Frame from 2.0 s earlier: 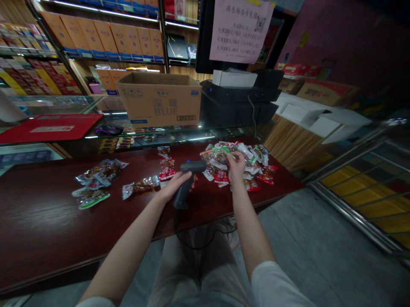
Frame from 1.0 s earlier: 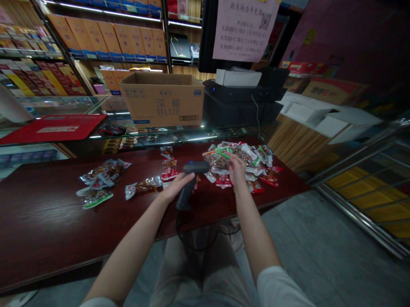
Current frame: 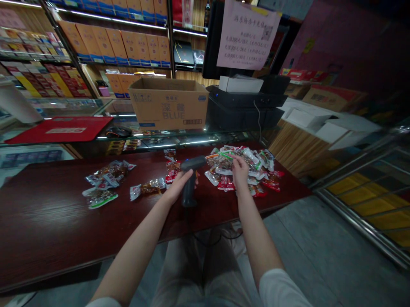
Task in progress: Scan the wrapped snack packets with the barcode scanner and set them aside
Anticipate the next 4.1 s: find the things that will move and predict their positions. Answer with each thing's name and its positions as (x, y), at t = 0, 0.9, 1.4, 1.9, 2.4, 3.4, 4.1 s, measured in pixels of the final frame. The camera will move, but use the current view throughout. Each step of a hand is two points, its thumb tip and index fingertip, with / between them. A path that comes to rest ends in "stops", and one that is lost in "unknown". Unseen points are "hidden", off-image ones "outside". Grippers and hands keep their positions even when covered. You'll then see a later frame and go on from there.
black barcode scanner: (190, 177) (154, 172) (158, 171) (183, 177) (184, 175) (156, 172) (157, 169)
red snack packet: (172, 171) (170, 172) (195, 160) (225, 154) (225, 156) (232, 161) (232, 161)
clear brown snack packet: (170, 155) (170, 155) (170, 155) (170, 155) (170, 155) (170, 155) (196, 155)
left hand: (193, 169)/(198, 176) (157, 159)/(160, 169) (162, 159)/(165, 167) (189, 167)/(192, 175) (189, 166)/(193, 173) (157, 161)/(162, 167) (157, 158)/(162, 163)
right hand: (234, 159)/(231, 157) (172, 175)/(179, 174) (200, 161)/(204, 160) (233, 160)/(237, 159) (233, 161)/(237, 160) (207, 158)/(207, 151) (206, 147)/(206, 149)

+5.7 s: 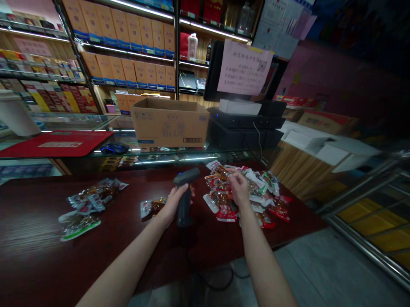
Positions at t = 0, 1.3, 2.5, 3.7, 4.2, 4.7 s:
black barcode scanner: (184, 194) (189, 202) (157, 196) (157, 198) (153, 197) (137, 189)
long clear brown snack packet: (156, 206) (156, 206) (175, 205) (195, 190) (210, 180) (205, 183)
left hand: (189, 184)/(191, 190) (197, 193)/(197, 199) (161, 185)/(165, 190) (162, 186)/(164, 191) (157, 186)/(160, 190) (136, 182)/(139, 178)
right hand: (231, 174)/(232, 181) (218, 181)/(228, 163) (185, 199)/(187, 192) (204, 187)/(208, 184) (217, 176)/(223, 176) (213, 179)/(219, 178)

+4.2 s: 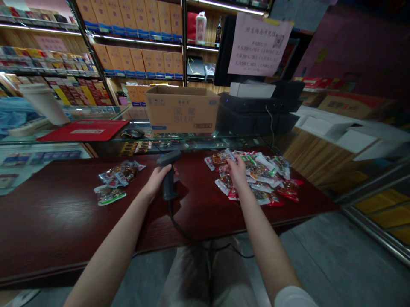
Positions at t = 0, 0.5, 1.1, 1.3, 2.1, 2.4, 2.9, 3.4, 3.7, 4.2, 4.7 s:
black barcode scanner: (168, 174) (154, 168) (130, 171) (141, 172) (171, 173) (186, 173) (192, 178) (185, 174) (178, 172) (175, 173) (173, 173)
long clear brown snack packet: (220, 159) (214, 161) (207, 164) (205, 164) (221, 157) (222, 155) (221, 155) (233, 157) hidden hidden hidden
silver-edged brown snack packet: (129, 171) (129, 171) (136, 170) (149, 168) (178, 171) (194, 173) stops
green-edged snack packet: (111, 196) (111, 196) (113, 196) (125, 197) (159, 195) (177, 194) (179, 194) stops
clear silver snack packet: (110, 177) (110, 177) (116, 178) (119, 178) (153, 174) (168, 172) stops
left hand: (171, 164)/(174, 169) (153, 162)/(155, 159) (125, 164)/(128, 162) (139, 164)/(142, 164) unknown
right hand: (227, 157)/(232, 158) (223, 160)/(228, 160) (221, 162)/(225, 161) (220, 162)/(224, 160) (230, 157)/(234, 157) (232, 156)/(235, 156) (231, 156)/(234, 156) (247, 162)/(244, 153) (241, 162)/(239, 158) (216, 167)/(215, 162) (194, 185)/(200, 169)

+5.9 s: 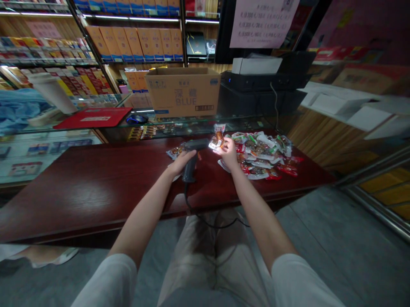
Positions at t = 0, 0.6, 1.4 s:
black barcode scanner: (191, 159) (182, 154) (174, 155)
silver-edged brown snack packet: (218, 139) (240, 138) hidden
left hand: (196, 150)/(199, 158) (184, 145)/(188, 152) (176, 144)/(179, 149)
right hand: (217, 149)/(223, 138) (248, 141)/(245, 138) (210, 150)/(209, 147)

